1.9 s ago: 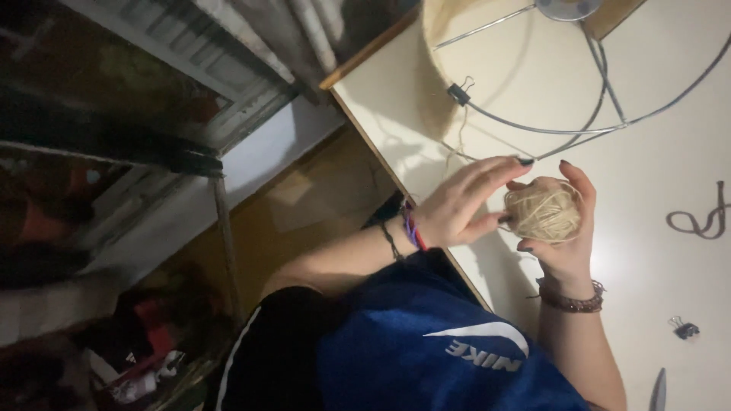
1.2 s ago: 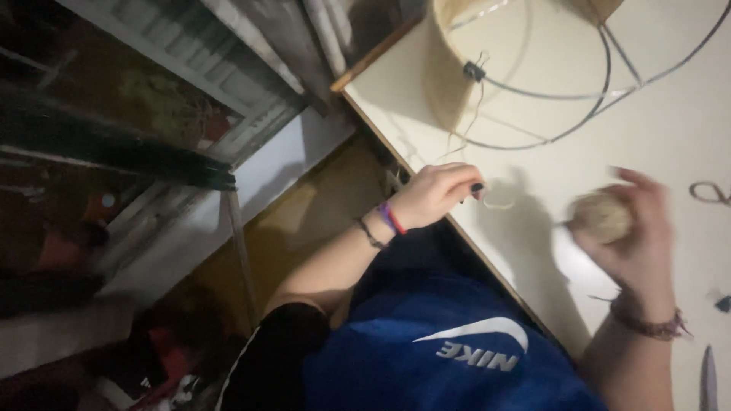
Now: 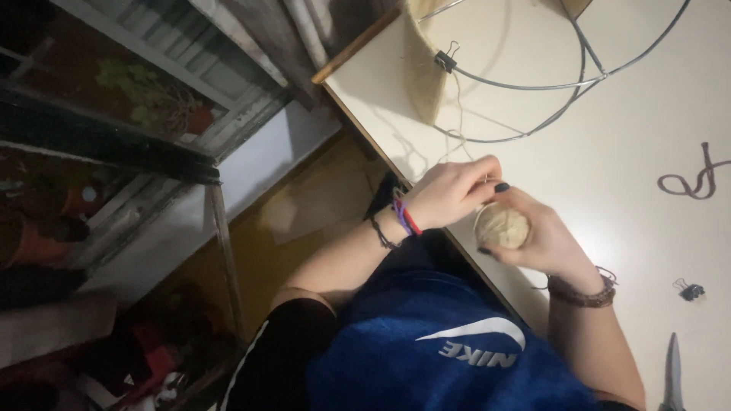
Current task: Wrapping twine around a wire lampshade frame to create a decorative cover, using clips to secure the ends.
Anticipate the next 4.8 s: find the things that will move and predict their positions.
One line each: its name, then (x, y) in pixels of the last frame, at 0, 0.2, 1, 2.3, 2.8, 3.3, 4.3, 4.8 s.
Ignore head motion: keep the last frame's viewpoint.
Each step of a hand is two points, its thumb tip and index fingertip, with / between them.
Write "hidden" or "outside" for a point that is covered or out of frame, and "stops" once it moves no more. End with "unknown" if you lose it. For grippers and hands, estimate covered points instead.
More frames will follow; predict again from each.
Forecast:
ball of beige twine: (504, 226) (598, 192) (539, 201) (551, 204) (598, 184) (577, 181) (509, 174) (527, 186)
left hand: (490, 185)/(488, 186) (452, 168)/(453, 175) (469, 176)/(465, 182) (456, 176)/(457, 178) (441, 175)/(442, 180) (429, 214)/(427, 204) (499, 176)/(491, 159) (472, 151)/(478, 150)
right hand: (494, 249)/(488, 204) (571, 202)/(595, 184) (521, 219)/(535, 182) (522, 222)/(529, 179) (580, 192)/(606, 171) (549, 207)/(578, 151) (516, 195)/(528, 189) (540, 208)/(545, 202)

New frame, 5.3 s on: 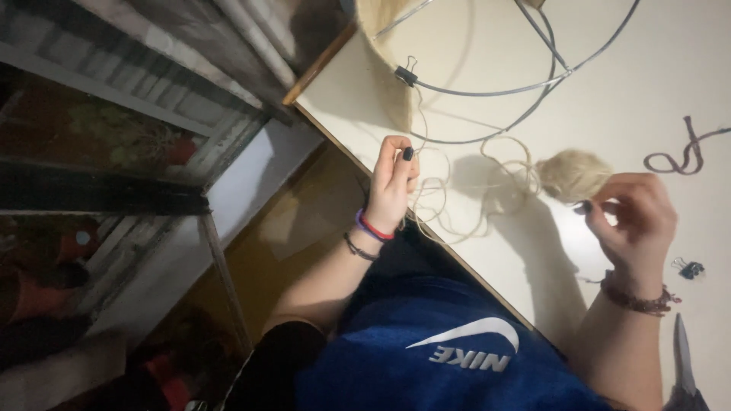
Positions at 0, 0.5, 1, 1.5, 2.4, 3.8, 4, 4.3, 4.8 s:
ball of beige twine: (573, 176) (557, 205) (600, 156) (592, 141) (570, 147) stops
wire lampshade frame partly wrapped in twine: (480, 55) (480, 55) (480, 55) (480, 55) (480, 55) (498, 44) (470, 34) (472, 33) (477, 34)
black binder clip: (407, 75) (407, 75) (407, 75) (407, 75) (614, 95) (563, 115) stops
left hand: (412, 155)/(416, 155) (519, 229)/(523, 167) (439, 166)/(439, 174) (409, 166)/(415, 134) (404, 122)/(418, 120) (387, 138)/(403, 118) (403, 155)/(418, 142) (440, 162)/(450, 165) (436, 165)/(434, 181)
right hand: (588, 199)/(598, 200) (570, 224)/(585, 228) (617, 179)/(623, 180) (621, 164)/(625, 156) (619, 104)/(624, 93) (437, 155)/(433, 150) (440, 159)/(439, 148) (449, 159)/(449, 155) (459, 165)/(468, 155)

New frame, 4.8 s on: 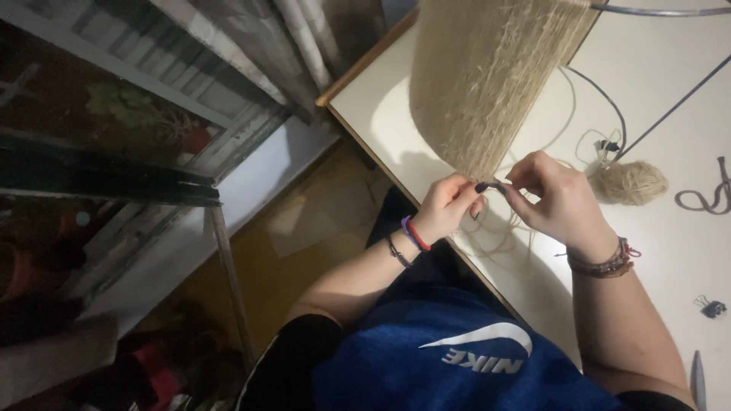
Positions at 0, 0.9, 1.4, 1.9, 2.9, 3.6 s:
wire lampshade frame partly wrapped in twine: (546, 63) (576, 50) (606, 59) (613, 67) (596, 69) (582, 70)
left hand: (478, 186)/(474, 201) (462, 198)/(457, 197) (620, 54)/(604, 56) (621, 46)/(618, 42) (498, 239)/(512, 238) (494, 192)/(497, 191)
right hand: (506, 188)/(517, 180) (521, 196)/(501, 181) (554, 144)/(547, 133) outside (689, 32)/(662, 19) (666, 118)/(656, 120)

